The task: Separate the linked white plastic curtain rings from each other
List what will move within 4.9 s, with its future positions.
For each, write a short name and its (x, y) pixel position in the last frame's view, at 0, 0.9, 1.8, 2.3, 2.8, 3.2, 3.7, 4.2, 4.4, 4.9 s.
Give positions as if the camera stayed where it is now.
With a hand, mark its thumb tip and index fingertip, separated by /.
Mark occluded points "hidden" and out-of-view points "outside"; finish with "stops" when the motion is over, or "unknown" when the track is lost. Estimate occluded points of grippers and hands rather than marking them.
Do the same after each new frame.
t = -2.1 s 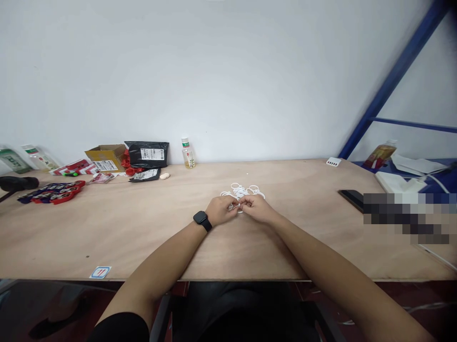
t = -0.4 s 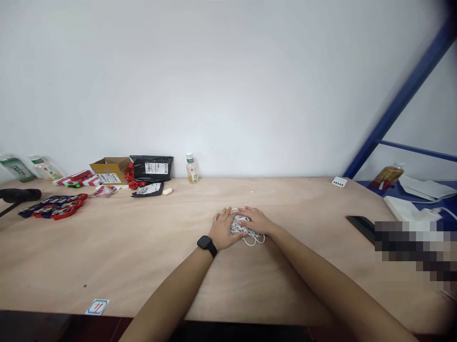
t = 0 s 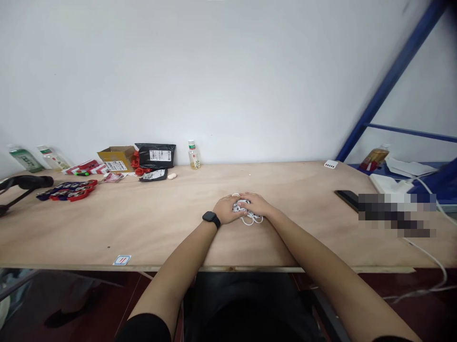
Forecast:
left hand: (247, 213)/(245, 198) (248, 214)/(242, 204) (247, 211)/(239, 203) (246, 209)/(237, 202) (245, 208)/(237, 202) (245, 207)/(237, 201) (245, 194)/(246, 190) (242, 194)/(241, 195) stops
right hand: (239, 204)/(235, 197) (246, 200)/(241, 202) (249, 195)/(247, 203) (248, 199)/(244, 202) (248, 199)/(246, 202) (249, 197)/(245, 198) (246, 189)/(246, 196) (244, 195)/(241, 193) (243, 194)/(244, 195) (251, 188)/(249, 188)

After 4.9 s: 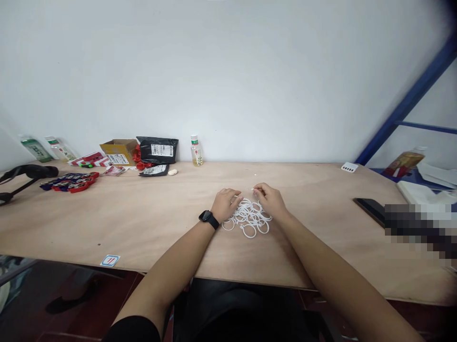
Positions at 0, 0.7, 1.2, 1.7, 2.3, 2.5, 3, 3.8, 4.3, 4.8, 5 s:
white plastic curtain ring: (256, 193) (269, 188) stops
white plastic curtain ring: hidden hidden hidden hidden hidden (241, 201) (245, 199) (244, 201) (272, 190) (275, 194) (275, 194)
left hand: (242, 197)/(242, 194) (242, 205)/(241, 205) (244, 197)/(243, 198) (243, 195)/(242, 195) (239, 204)/(240, 205) (241, 205)/(242, 204) (242, 199)/(243, 196) (244, 196)/(245, 196) (240, 203)/(240, 205) (243, 203)/(242, 199) (244, 200)/(243, 192)
right hand: (255, 190)/(253, 190) (246, 200)/(245, 201) (245, 197)/(241, 197) (243, 201)/(239, 190) (249, 197)/(248, 193) (244, 199)/(241, 197) (249, 196)/(245, 196) (244, 197)/(242, 197) (267, 186)/(266, 184) (247, 199)/(245, 199) (246, 196)/(243, 196)

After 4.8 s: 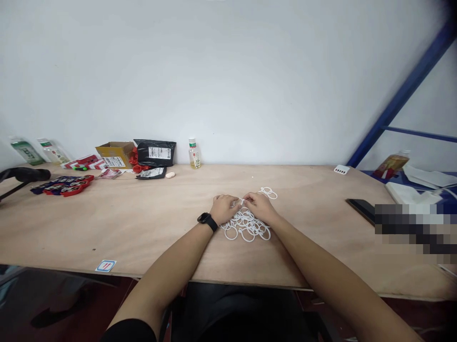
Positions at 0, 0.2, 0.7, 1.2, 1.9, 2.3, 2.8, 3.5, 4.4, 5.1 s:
white plastic curtain ring: (241, 202) (241, 200) (244, 197) (265, 200) (281, 196) stops
white plastic curtain ring: hidden hidden hidden hidden (243, 203) (243, 201) (242, 202) (270, 199) (270, 199) hidden
white plastic curtain ring: hidden hidden hidden hidden hidden hidden hidden (242, 206) (242, 200) (263, 193)
left hand: (241, 205)/(240, 202) (242, 202)/(241, 195) (243, 201)/(242, 188) (245, 209)/(243, 203) (244, 204)/(243, 203) (242, 201)/(244, 202) (241, 199)/(242, 201) (241, 207)/(240, 205) (241, 200)/(242, 200) (243, 206)/(243, 205)
right hand: (245, 201)/(242, 201) (243, 198)/(241, 198) (247, 194)/(244, 194) (267, 204)/(257, 203) (244, 203)/(242, 203) (243, 200)/(243, 201) (243, 199)/(242, 200) (245, 206)/(244, 207) (243, 200)/(240, 198) (262, 193)/(258, 190)

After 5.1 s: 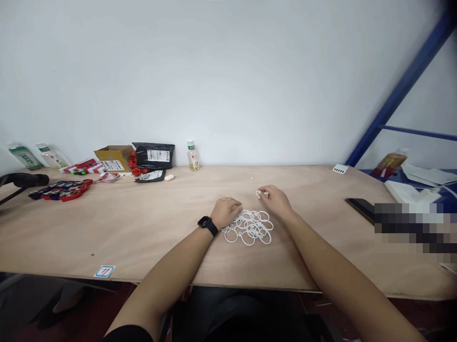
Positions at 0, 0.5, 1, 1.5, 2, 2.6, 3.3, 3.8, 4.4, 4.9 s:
white plastic curtain ring: hidden (250, 208) (243, 207) (243, 208) (244, 205) (279, 201) stops
left hand: (242, 207)/(243, 206) (244, 208)/(244, 205) (243, 202)/(242, 202) (243, 202)/(241, 205) (242, 201)/(241, 203) (239, 203)/(240, 203) (243, 202)/(242, 203) (241, 200)/(239, 200) (242, 200)/(240, 203) (242, 202)/(243, 196)
right hand: (261, 193)/(258, 190) (255, 204)/(253, 205) (244, 203)/(241, 204) (243, 202)/(240, 203) (245, 200)/(243, 202) (248, 207)/(245, 206) (244, 199)/(241, 199) (242, 202)/(241, 199) (242, 201)/(242, 201) (247, 194)/(248, 194)

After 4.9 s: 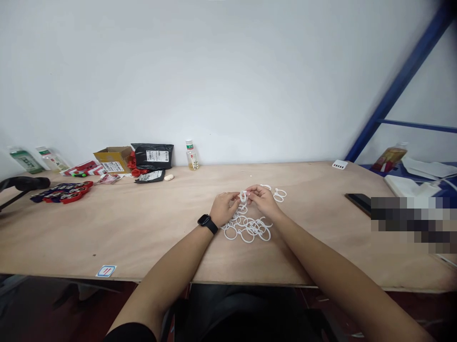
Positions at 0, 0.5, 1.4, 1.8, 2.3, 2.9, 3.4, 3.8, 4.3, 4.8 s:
white plastic curtain ring: (244, 196) (250, 192) (242, 196) (242, 200) (242, 201) (255, 194) (255, 193) hidden hidden hidden
white plastic curtain ring: (242, 198) (240, 197) (240, 198) (236, 202) (238, 202) (234, 202) (239, 208) (252, 197) hidden hidden
left hand: (240, 201)/(242, 195) (238, 198)/(239, 199) (245, 205)/(244, 205) (243, 206)/(239, 196) (240, 201)/(240, 200) (237, 200)/(238, 201) (237, 204)/(239, 206) (241, 208)/(240, 208) (240, 202)/(240, 204) (240, 203)/(241, 203)
right hand: (245, 193)/(246, 192) (251, 188)/(251, 188) (245, 192)/(240, 190) (241, 197)/(239, 195) (242, 199)/(241, 199) (255, 192)/(252, 191) (242, 211)/(237, 211) (251, 197)/(249, 197) (242, 199)/(241, 200) (247, 196)/(243, 197)

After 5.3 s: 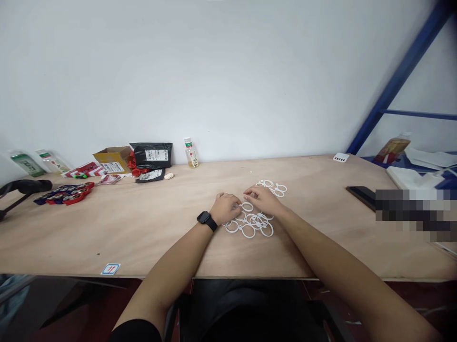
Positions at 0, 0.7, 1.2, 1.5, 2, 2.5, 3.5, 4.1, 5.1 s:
left hand: (240, 208)/(242, 207) (242, 197)/(241, 199) (241, 197)/(239, 200) (242, 197)/(239, 200) (235, 197)/(238, 197) (233, 201)/(234, 202) (242, 199)/(242, 199) (239, 196)/(241, 197) (240, 199)/(240, 196)

